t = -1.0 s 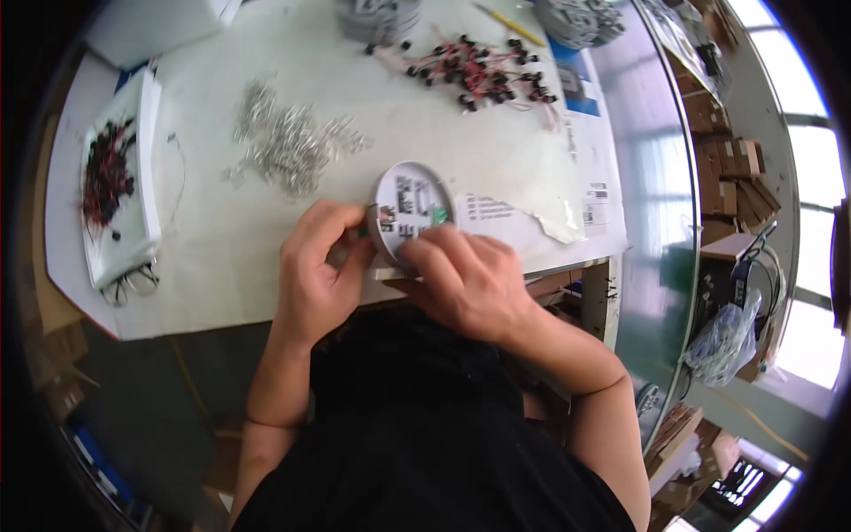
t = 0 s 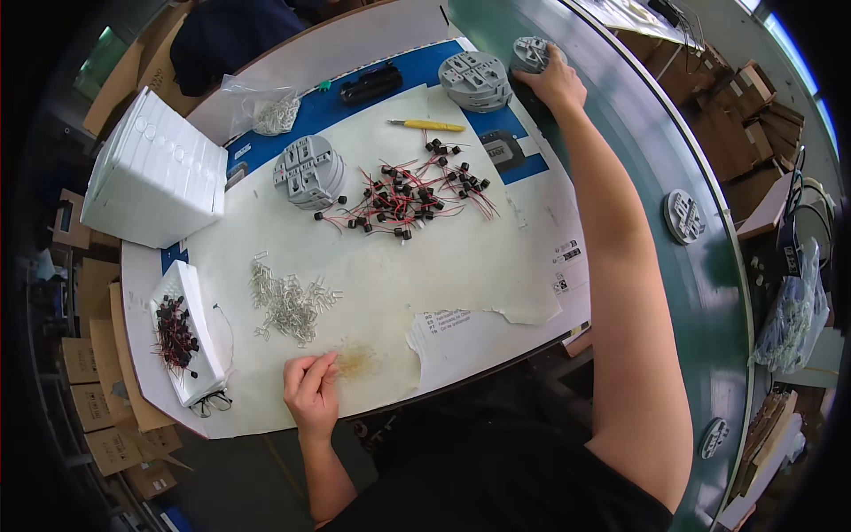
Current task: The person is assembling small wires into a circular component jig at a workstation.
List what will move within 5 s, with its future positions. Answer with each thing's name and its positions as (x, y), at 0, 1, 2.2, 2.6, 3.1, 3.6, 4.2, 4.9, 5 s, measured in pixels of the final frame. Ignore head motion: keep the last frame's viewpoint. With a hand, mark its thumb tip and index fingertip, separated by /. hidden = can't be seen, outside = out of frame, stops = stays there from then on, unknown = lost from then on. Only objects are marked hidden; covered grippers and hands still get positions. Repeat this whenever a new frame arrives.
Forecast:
round gray plastic jig: (531, 56) (455, 287) (373, 355) (384, 350) (382, 351) (373, 357) (382, 359) stops
small green-handled tool: hidden (335, 350) (339, 328) (341, 328) (343, 327) (343, 327) (343, 348) (364, 329) (359, 331)
slim metal tweezers: hidden hidden (386, 244) (385, 276) (379, 287) (381, 272) (387, 282) (378, 287) (379, 287)
left hand: (336, 366)/(329, 356) (356, 370)/(343, 355) (401, 384)/(340, 330) (400, 384)/(341, 331) (401, 384)/(344, 332) (402, 386)/(346, 332) (355, 352)/(339, 344) (375, 334)/(359, 321) (371, 336)/(355, 321)
right hand: (513, 73)/(548, 48) (478, 322)/(456, 265) (379, 285)/(390, 279) (382, 305)/(408, 303) (372, 308)/(409, 302) (374, 299)/(403, 300) (380, 300)/(396, 304) (373, 303)/(396, 307) (373, 303)/(395, 308)

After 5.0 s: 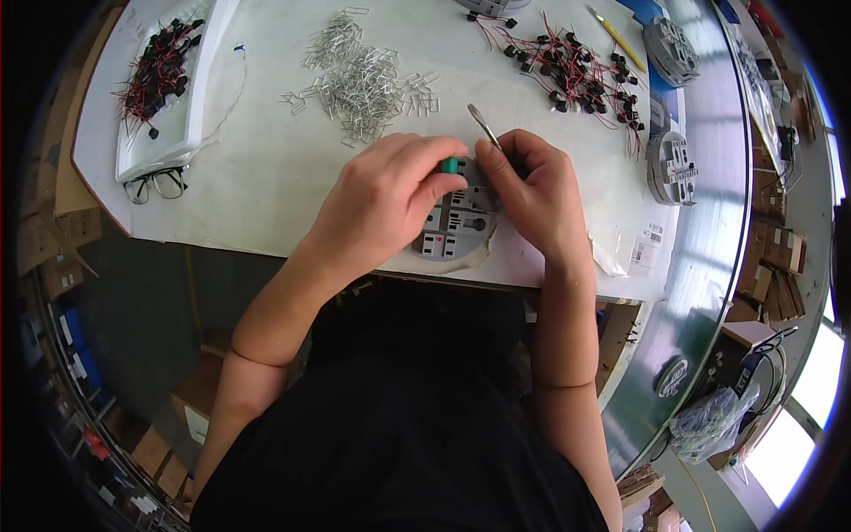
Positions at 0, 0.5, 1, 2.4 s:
round gray plastic jig: (451, 213) (453, 216) (453, 220) (435, 224)
small green-handled tool: (449, 166) (462, 173) (469, 182) hidden
slim metal tweezers: (491, 134) (490, 133) (582, 90) (573, 232)
small black component with red wires: hidden hidden (587, 111) (494, 212)
left hand: (456, 182)/(458, 152) (468, 186)/(471, 157) (470, 194)/(472, 161) (461, 214)/(466, 205)
right hand: (476, 146)/(486, 167) (479, 148)/(489, 162) (562, 105)/(573, 92) (483, 225)/(499, 201)

